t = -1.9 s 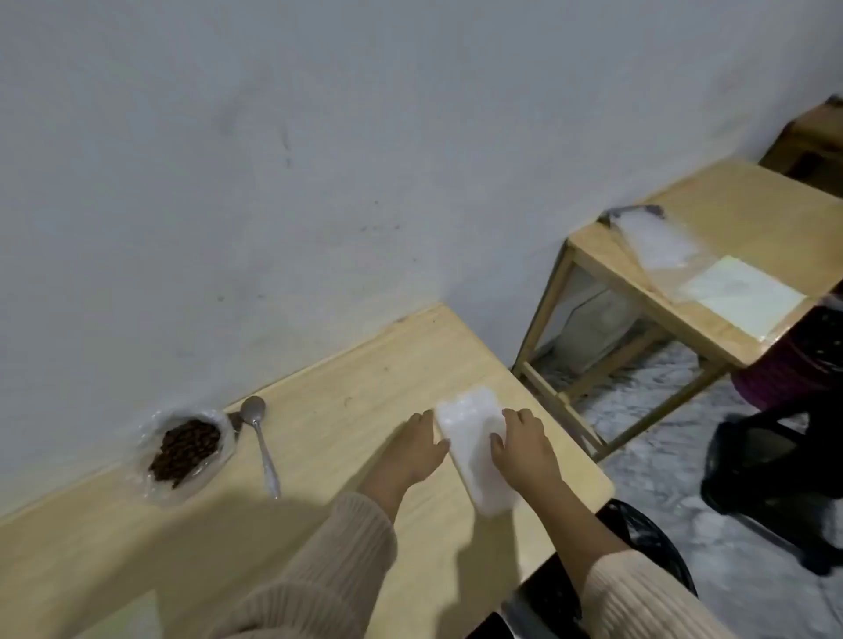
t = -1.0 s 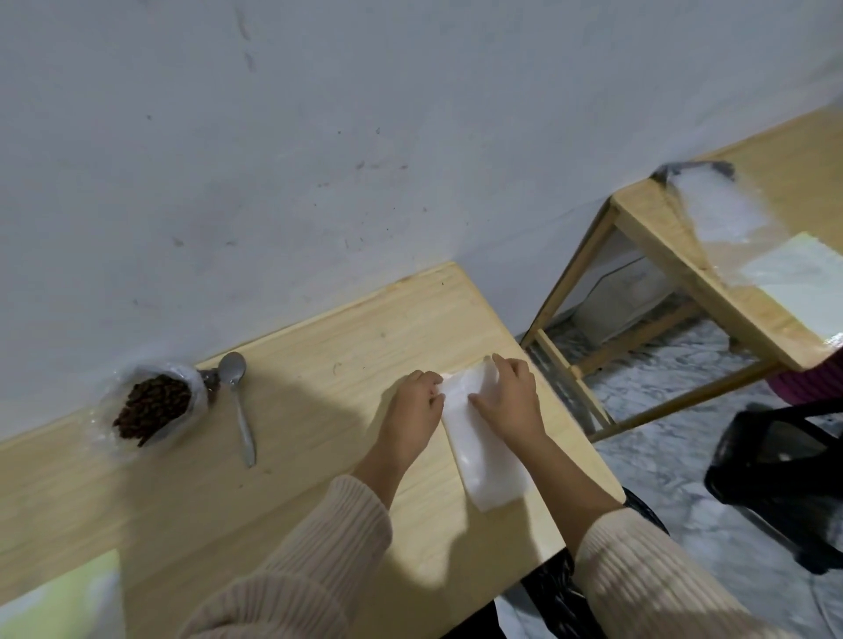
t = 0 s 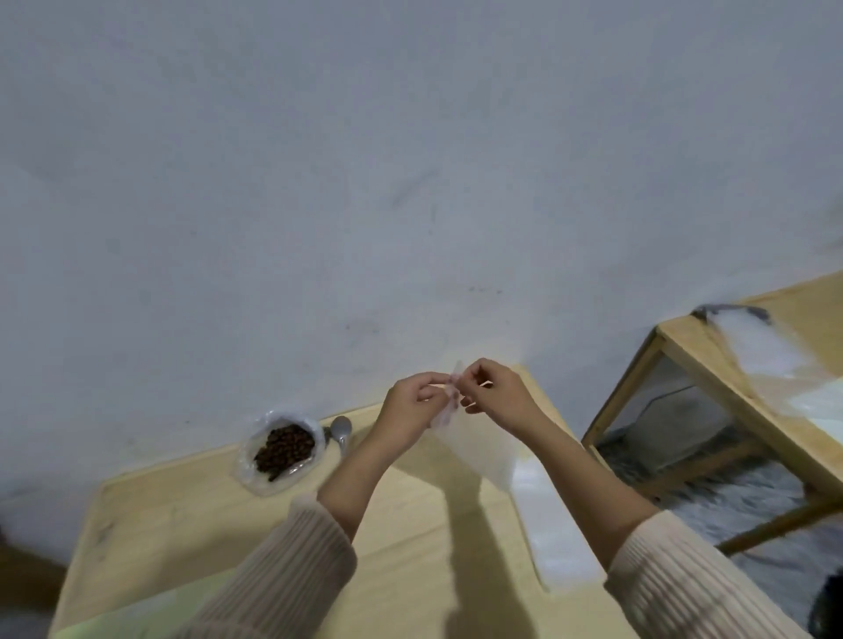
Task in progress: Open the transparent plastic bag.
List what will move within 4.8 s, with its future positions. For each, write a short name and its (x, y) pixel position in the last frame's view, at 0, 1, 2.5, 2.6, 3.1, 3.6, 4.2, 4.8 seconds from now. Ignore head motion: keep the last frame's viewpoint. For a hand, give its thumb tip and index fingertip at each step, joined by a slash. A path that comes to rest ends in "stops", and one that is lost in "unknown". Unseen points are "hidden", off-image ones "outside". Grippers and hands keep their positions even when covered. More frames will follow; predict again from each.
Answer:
transparent plastic zip bag: (477, 435) (296, 444) (302, 449) (298, 450) (287, 454) (268, 455) (255, 463) (188, 499)
left hand: (450, 393)/(460, 384) (281, 409)/(292, 405) (283, 433)/(294, 422) (281, 438)/(290, 443) (278, 440)/(279, 411) (314, 481)/(244, 383) (303, 481)/(255, 401) (240, 509)/(182, 438)
right hand: (453, 377)/(465, 387) (294, 389)/(298, 411) (318, 419)/(308, 412) (315, 421)/(304, 414) (300, 420)/(293, 421) (287, 426)/(278, 429) (257, 473)/(276, 436) (323, 457)/(319, 447)

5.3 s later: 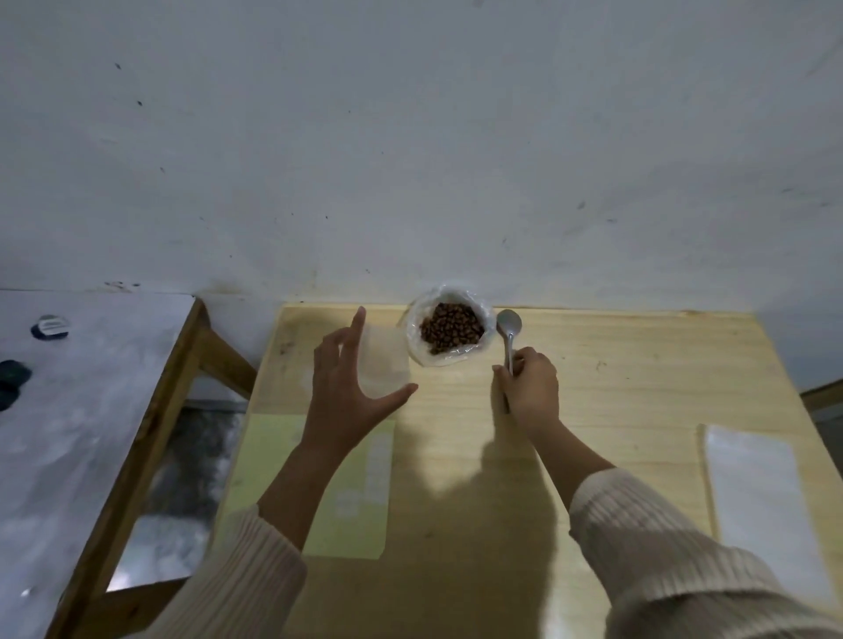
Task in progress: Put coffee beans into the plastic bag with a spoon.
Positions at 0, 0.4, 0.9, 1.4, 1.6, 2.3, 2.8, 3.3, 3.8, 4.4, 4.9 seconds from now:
transparent plastic zip bag: (371, 361) (392, 342) (374, 344) (355, 355) (355, 352) (420, 342) (354, 354) (361, 350) (387, 342) (342, 364) (360, 353)
metal spoon: (508, 353) (546, 336) (495, 329) (486, 332) (490, 336) (558, 318) (487, 333) (504, 321) (498, 317) (482, 344) (481, 322)
left hand: (414, 385)/(357, 305) (434, 369)/(383, 286) (418, 365)/(372, 289) (409, 373)/(370, 295) (413, 379)/(380, 297) (479, 372)/(455, 285) (406, 372)/(374, 294) (418, 367)/(390, 289) (448, 371)/(424, 288) (402, 383)/(373, 302) (418, 376)/(390, 296)
right hand: (498, 368)/(510, 368) (552, 365)/(544, 361) (516, 332)/(518, 329) (516, 329)/(498, 330) (529, 334)/(511, 336) (614, 307)/(595, 312) (507, 331)/(490, 331) (554, 321)/(536, 321) (549, 301)/(528, 309) (511, 343)/(493, 342) (527, 316)/(510, 316)

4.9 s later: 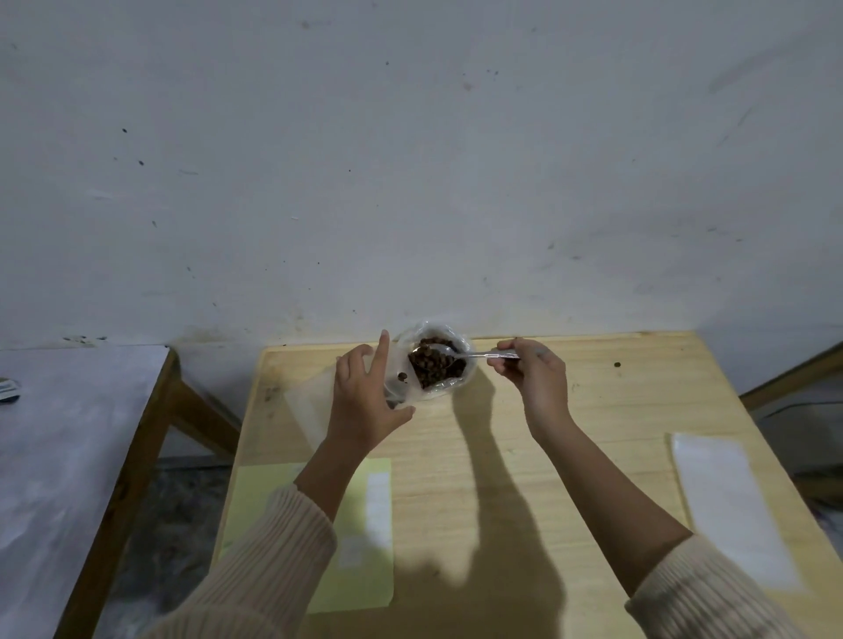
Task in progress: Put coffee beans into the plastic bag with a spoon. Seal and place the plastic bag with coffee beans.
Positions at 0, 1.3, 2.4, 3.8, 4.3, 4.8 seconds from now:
transparent plastic zip bag: (356, 393) (373, 379) (495, 368) (464, 378) (465, 386) (481, 382)
metal spoon: (477, 354) (465, 374) stops
left hand: (413, 411)/(382, 334) (432, 393)/(392, 317) (460, 307)/(461, 293) (444, 306)/(442, 291) (458, 328)/(455, 308) (478, 332)/(478, 315)
right hand: (514, 346)/(500, 348) (521, 352)/(515, 349) (536, 307)/(520, 298) (513, 322)/(509, 310) (486, 331)/(488, 327) (491, 328)/(494, 331)

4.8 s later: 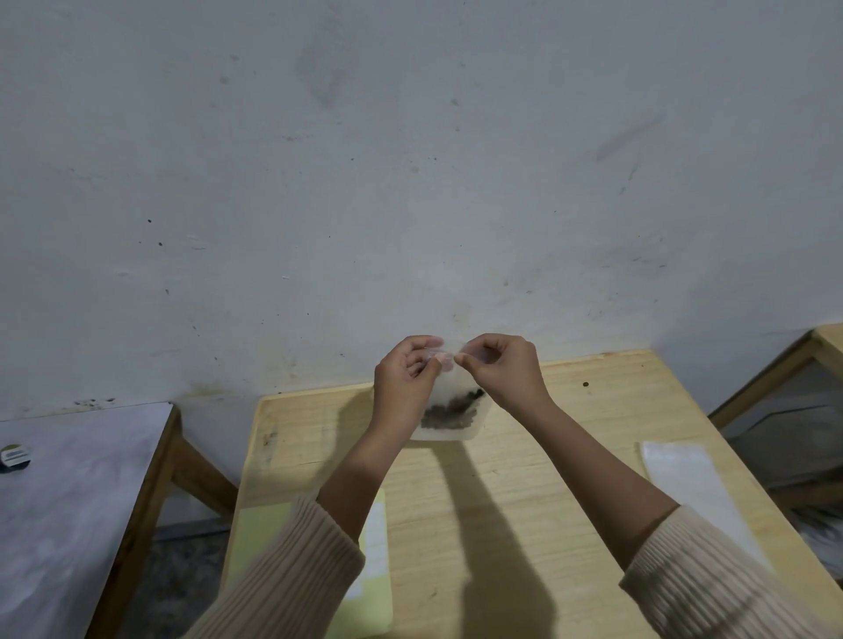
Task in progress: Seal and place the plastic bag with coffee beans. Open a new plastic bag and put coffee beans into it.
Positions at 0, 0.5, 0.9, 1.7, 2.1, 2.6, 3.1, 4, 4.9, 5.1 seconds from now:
transparent plastic zip bag: (449, 399) (461, 391) (468, 389) (297, 440) (300, 431) (306, 435) stops
transparent plastic zip bag: (695, 495) (695, 495) (695, 495) (695, 495) (695, 495) (695, 495) (695, 495) (701, 491) (488, 365) (426, 361)
left hand: (445, 358)/(443, 343) (457, 351)/(451, 333) (447, 354)/(446, 337) (282, 424)/(253, 395) (289, 430)/(270, 399) (317, 398)/(309, 384) (619, 381)/(611, 368) (679, 490)/(648, 450) (460, 333)/(468, 313) (426, 339)/(425, 322)
right hand: (456, 354)/(459, 356) (465, 351)/(467, 347) (492, 353)/(490, 347) (335, 411)/(324, 397) (319, 425)/(326, 402) (347, 398)/(344, 376) (660, 408)/(652, 388) (715, 495)/(726, 474) (482, 323)/(481, 326) (423, 309)/(426, 326)

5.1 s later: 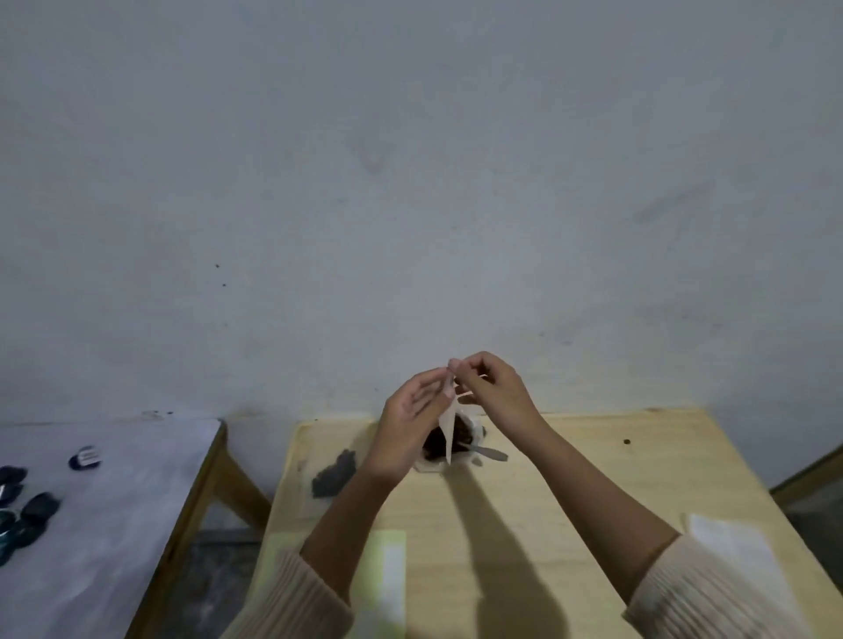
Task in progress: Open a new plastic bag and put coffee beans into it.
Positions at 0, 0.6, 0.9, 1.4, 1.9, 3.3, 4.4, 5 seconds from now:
transparent plastic zip bag: (449, 416) (438, 424) (447, 422) (444, 425) (445, 423) (431, 439) (368, 469) (396, 465)
metal spoon: (477, 449) (477, 449) (477, 449) (477, 449) (477, 449) hidden (471, 443) (510, 433)
left hand: (452, 391)/(453, 373) (435, 404)/(433, 385) (436, 404)/(443, 396) (422, 414)/(430, 408) (447, 423)/(440, 375) (454, 469)/(429, 393) (400, 498)/(376, 423) (448, 491)/(420, 413)
right hand: (452, 361)/(454, 377) (434, 376)/(437, 387) (445, 392)/(445, 403) (449, 405)/(452, 419) (453, 402)/(450, 410) (427, 446)/(430, 423) (495, 447)/(485, 446) (543, 434)/(529, 434)

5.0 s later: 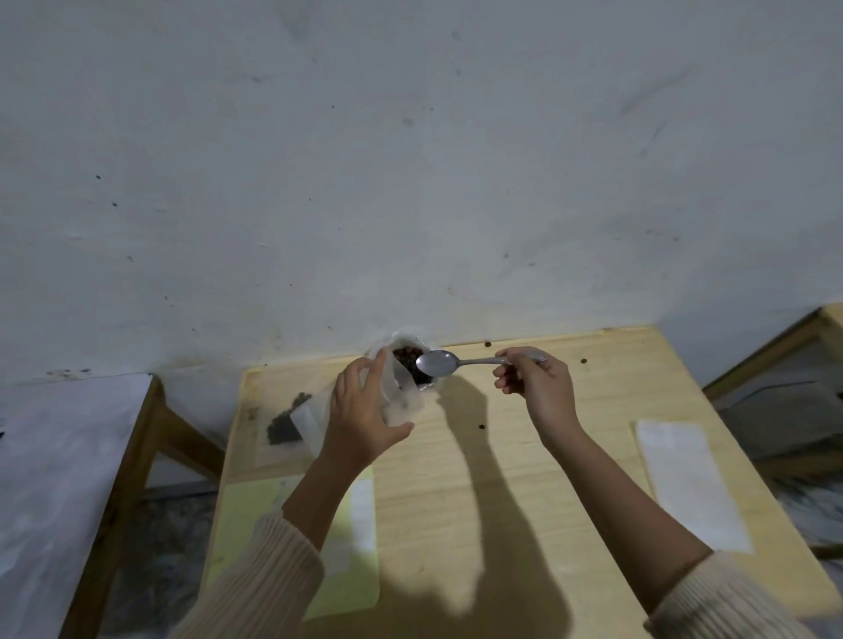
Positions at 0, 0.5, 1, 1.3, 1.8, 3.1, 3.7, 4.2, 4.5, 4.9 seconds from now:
transparent plastic zip bag: (358, 403) (307, 428) (313, 430) (345, 407) (331, 406) (326, 407) (289, 416) (333, 395) (344, 391) (344, 409)
metal spoon: (477, 361) (433, 385) (433, 382) (444, 370) (447, 366) (434, 372) (419, 392) (406, 400) stops
left hand: (416, 424)/(381, 347) (350, 448)/(302, 380) (364, 448)/(323, 374) (406, 419)/(365, 345) (374, 430)/(332, 360) (384, 420)/(342, 348) (340, 437)/(293, 370) (388, 410)/(344, 339) (396, 408)/(353, 331) (320, 364)/(316, 332)
right hand: (512, 359)/(497, 360) (447, 385)/(431, 389) (463, 382)/(450, 384) (472, 363)/(456, 367) (467, 371)/(454, 369) (469, 369)/(452, 370) (438, 404)/(430, 401) (424, 382)/(413, 379) (383, 387)/(374, 390) (379, 353)/(365, 351)

